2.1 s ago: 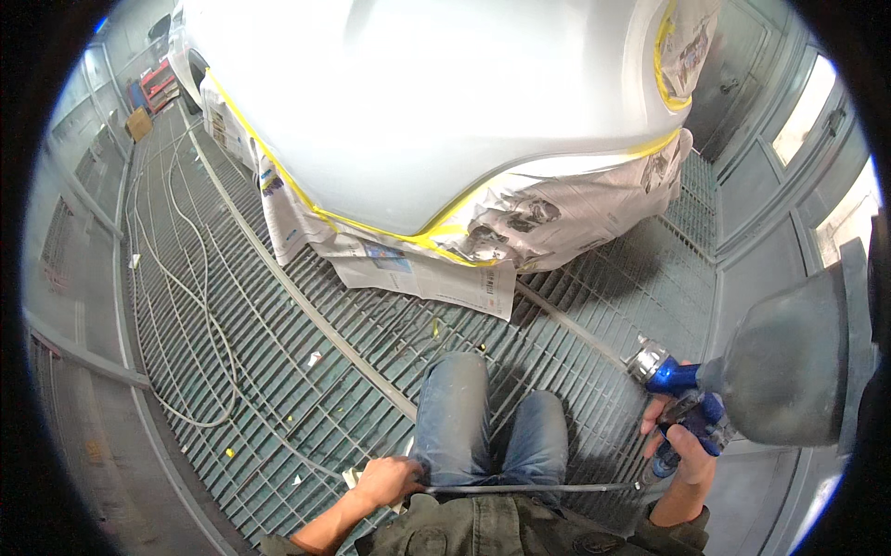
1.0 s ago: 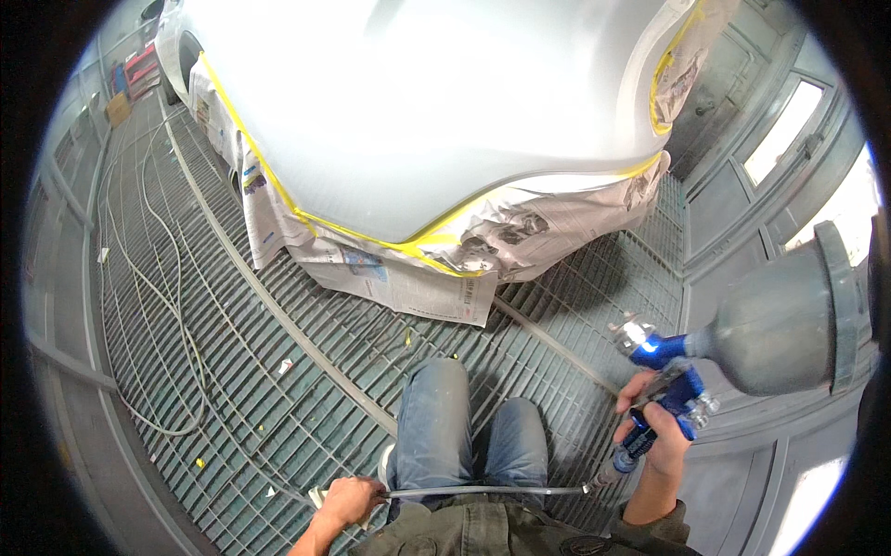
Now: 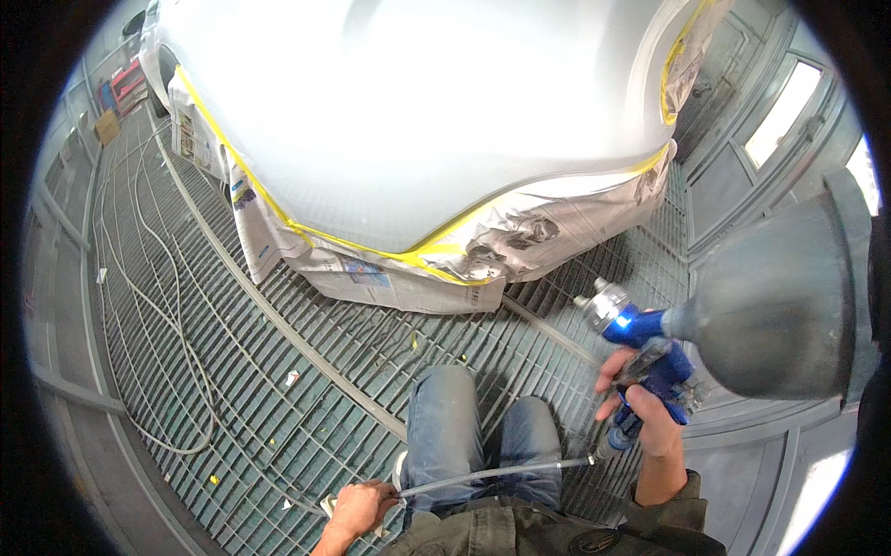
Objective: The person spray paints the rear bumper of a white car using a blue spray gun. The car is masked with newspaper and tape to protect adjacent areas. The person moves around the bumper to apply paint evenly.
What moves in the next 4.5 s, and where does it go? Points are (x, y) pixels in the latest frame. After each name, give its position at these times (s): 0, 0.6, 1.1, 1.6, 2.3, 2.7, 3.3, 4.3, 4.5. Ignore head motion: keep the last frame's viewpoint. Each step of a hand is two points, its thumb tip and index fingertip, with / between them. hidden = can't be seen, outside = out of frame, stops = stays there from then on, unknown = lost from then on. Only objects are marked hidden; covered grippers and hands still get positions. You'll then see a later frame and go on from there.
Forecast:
blue spray gun with grey cup: (665, 336) (671, 297) (697, 296) (737, 266) (720, 239) (698, 305) (695, 307) (680, 344) (687, 324)
beige tack cloth: (330, 507) (310, 503) hidden hidden hidden hidden hidden (353, 449) (354, 455)
long grey air hose: (459, 480) (444, 477) (435, 478) (425, 476) (418, 480) (411, 496) (421, 502) (490, 490) (494, 489)
left hand: (397, 502)/(393, 495) (379, 503)/(376, 494) (366, 490)/(368, 484) (364, 483)/(363, 476) (358, 479)/(357, 468) (364, 489)/(363, 485) (374, 502)/(371, 501) (348, 433)/(352, 431) (347, 434)/(354, 434)
right hand: (633, 387)/(616, 359) (629, 362)/(614, 335) (659, 353)/(650, 327) (718, 307)/(700, 306) (705, 294)/(679, 292) (687, 339)/(672, 319) (684, 345)/(664, 335) (684, 370)/(656, 335) (681, 353)/(661, 344)

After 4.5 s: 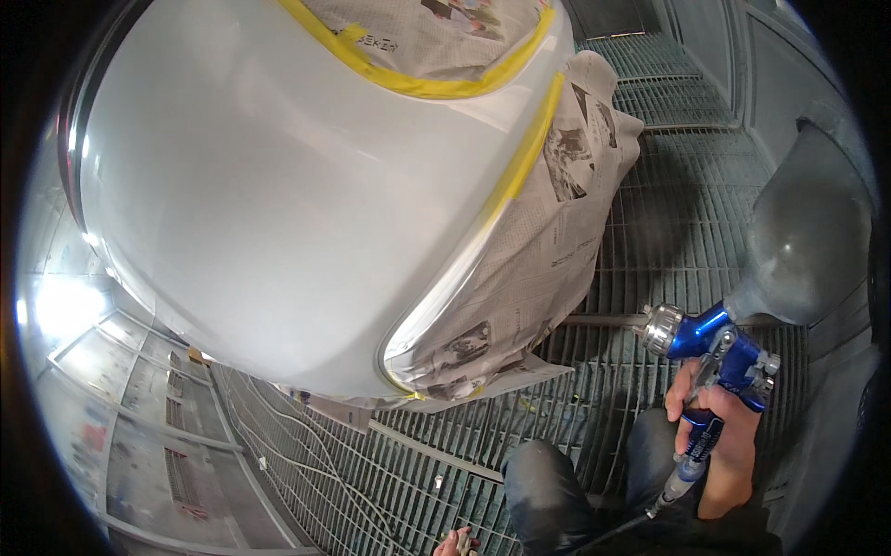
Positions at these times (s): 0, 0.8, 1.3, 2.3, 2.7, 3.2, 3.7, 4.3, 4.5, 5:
blue spray gun with grey cup: (720, 331) (680, 450) (684, 450) (603, 516) (588, 494) (590, 511) (630, 468) (633, 483) (636, 494) (457, 475)
beige tack cloth: (465, 543) (498, 547) (493, 550) (521, 532) (523, 539) (524, 547) (528, 540) (508, 540) (488, 540) (467, 532)
long grey air hose: (613, 532) (623, 535) (622, 540) (663, 549) (330, 487) (330, 487) (330, 487) (330, 487) outside outside
left hand: (452, 531)/(465, 526) (482, 547)/(489, 538) (482, 546)/(481, 537) (493, 538)/(492, 524) (505, 546)/(506, 533) outside/(498, 541) (498, 548)/(506, 536) (479, 540)/(480, 528) (464, 532)/(466, 520) (435, 520)/(435, 510)
right hand: (713, 393)/(687, 381) (644, 515)/(628, 449) (626, 527)/(666, 419) outside/(598, 521) (560, 541)/(597, 457) (546, 551)/(618, 436) (587, 529)/(645, 414) (573, 540)/(649, 424) (563, 550)/(655, 431) (429, 523)/(479, 478)

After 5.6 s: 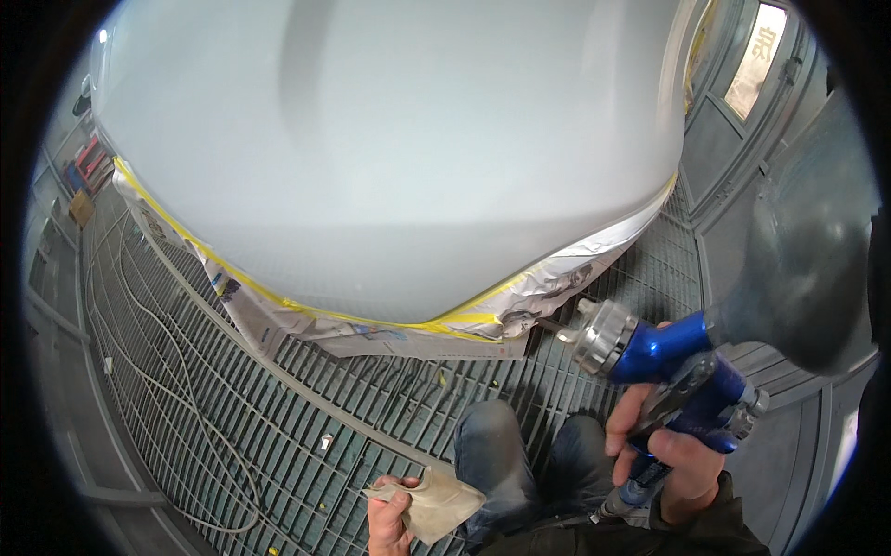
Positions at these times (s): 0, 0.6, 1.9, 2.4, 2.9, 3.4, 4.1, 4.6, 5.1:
blue spray gun with grey cup: (696, 347) (753, 309) (712, 352) (681, 363) (752, 308) (760, 343) (750, 371) (778, 384) (747, 420)
beige tack cloth: (437, 506) (438, 504) (458, 532) (465, 535) (465, 545) (465, 536) (483, 547) (493, 547) (503, 545)
long grey air hose: (560, 521) (603, 511) (652, 510) (631, 539) (605, 551) outside outside outside outside
left hand: (396, 492)/(389, 478) (404, 489)/(398, 469) (425, 519)/(413, 516) (432, 518)/(420, 521) (430, 542)/(421, 534) (431, 534)/(424, 518) (446, 543)/(448, 528) (461, 541)/(467, 529) (466, 543)/(473, 527)
right hand: (664, 436)/(633, 414) (728, 398)/(699, 380) (694, 412)/(675, 402) (662, 420)/(647, 401) (725, 352)/(713, 342) (740, 394)/(728, 384) (735, 418)/(717, 411) (757, 427)/(733, 425) (716, 460)/(700, 446)

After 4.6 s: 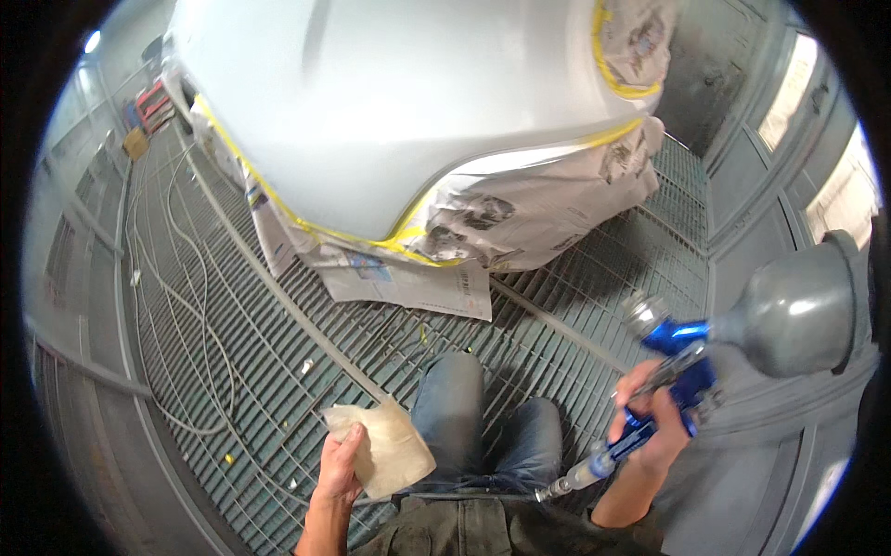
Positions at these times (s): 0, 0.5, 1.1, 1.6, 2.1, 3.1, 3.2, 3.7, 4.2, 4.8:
blue spray gun with grey cup: (696, 341) (655, 378) (688, 317) hidden hidden (821, 344) (822, 325) (837, 376) hidden outside
beige tack cloth: (384, 448) (398, 457) outside hidden hidden hidden hidden hidden hidden hidden
long grey air hose: (459, 496) (447, 492) outside hidden hidden (779, 513) (783, 498) hidden outside (52, 364)
left hand: (356, 425)/(368, 420) (366, 440)/(380, 431) (240, 525)/(272, 513) unknown
right hand: (664, 385)/(637, 379) (614, 416)/(604, 401) (690, 375)/(647, 371) unknown

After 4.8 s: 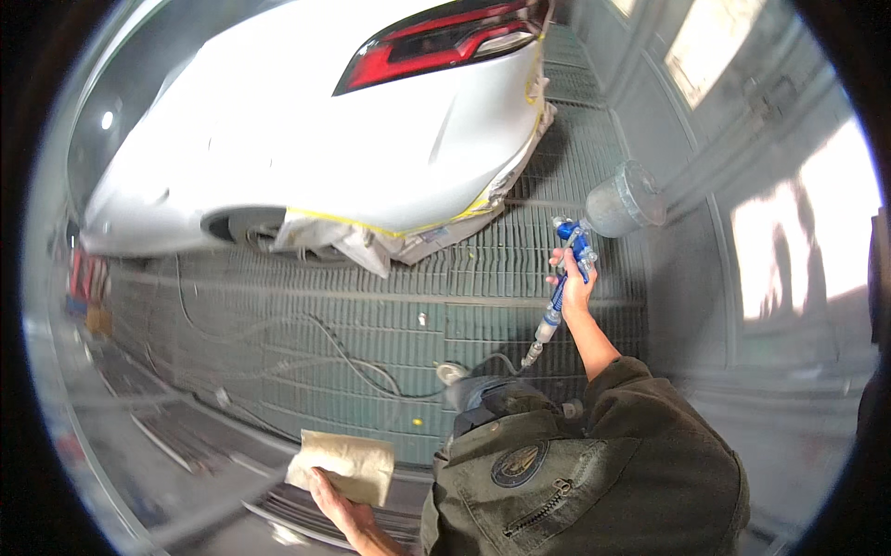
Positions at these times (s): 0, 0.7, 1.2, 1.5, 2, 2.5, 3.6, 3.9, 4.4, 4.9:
blue spray gun with grey cup: (579, 236) (390, 341) (345, 393) (463, 352) (535, 298) (510, 272) (492, 240) (499, 257) (520, 256) (541, 256)
beige tack cloth: (348, 467) (165, 366) (185, 369) (231, 361) (451, 352) (439, 300) (359, 315) (364, 312) (380, 319) (409, 344)
long grey air hose: (397, 395) (251, 352) (211, 366) (258, 346) (429, 276) (441, 256) (447, 246) (433, 251) (452, 243) (453, 234)
left hand: (310, 473)/(309, 462) (146, 360)/(158, 353) (168, 357)/(183, 354) (217, 342)/(230, 342) (473, 343)/(475, 338) (450, 301)/(452, 296) (366, 307)/(366, 307) (372, 303)/(372, 304) (386, 309)/(387, 312) (412, 328)/(414, 332)
right hand: (565, 250)/(561, 248) (368, 347)/(372, 338) (325, 391)/(338, 377) (433, 354)/(446, 341) (524, 308)/(514, 297) (499, 281)/(484, 268) (483, 248)/(472, 241) (489, 262)/(481, 255) (512, 263)/(499, 257) (534, 265)/(528, 261)

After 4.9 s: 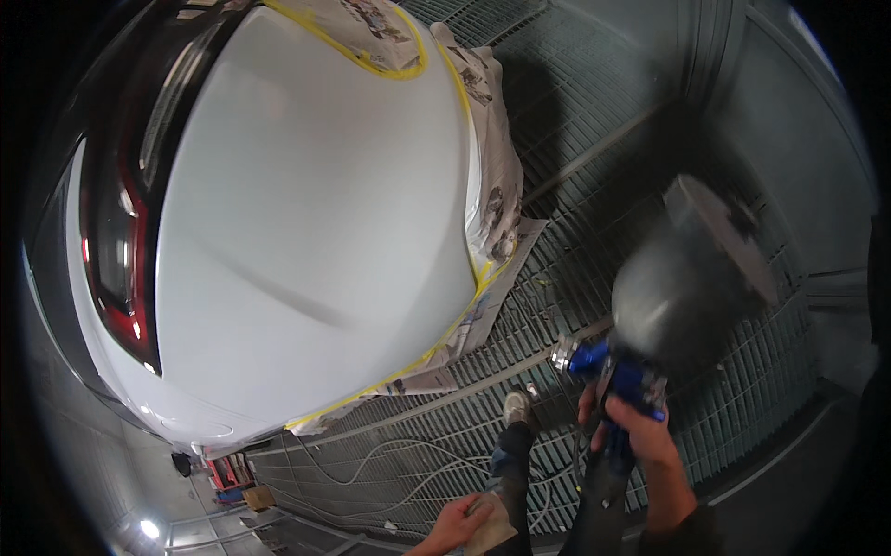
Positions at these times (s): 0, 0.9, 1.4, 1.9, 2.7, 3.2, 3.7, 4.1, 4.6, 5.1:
blue spray gun with grey cup: (620, 361) outside outside (242, 538) (200, 502) (219, 491) (202, 490) (186, 482) (181, 471) (171, 452)
beige tack cloth: (489, 524) outside outside outside outside (253, 539) (234, 527) (231, 515) (231, 498) hidden
long grey air hose: (425, 448) outside outside outside (244, 544) (237, 511) (224, 515) (229, 509) (229, 492) (238, 476)
left hand: (485, 505)/(493, 499) outside outside outside outside (251, 541)/(254, 539) (235, 532)/(236, 528) (228, 510)/(231, 510) (230, 496)/(232, 496) (243, 500)/(246, 503)
right hand: (610, 400)/(600, 382) outside outside (254, 550)/(252, 546) (208, 508)/(206, 504) (225, 499)/(224, 495) (205, 494)/(206, 493) (188, 484)/(188, 482) (182, 472)/(183, 471) (173, 454)/(171, 450)

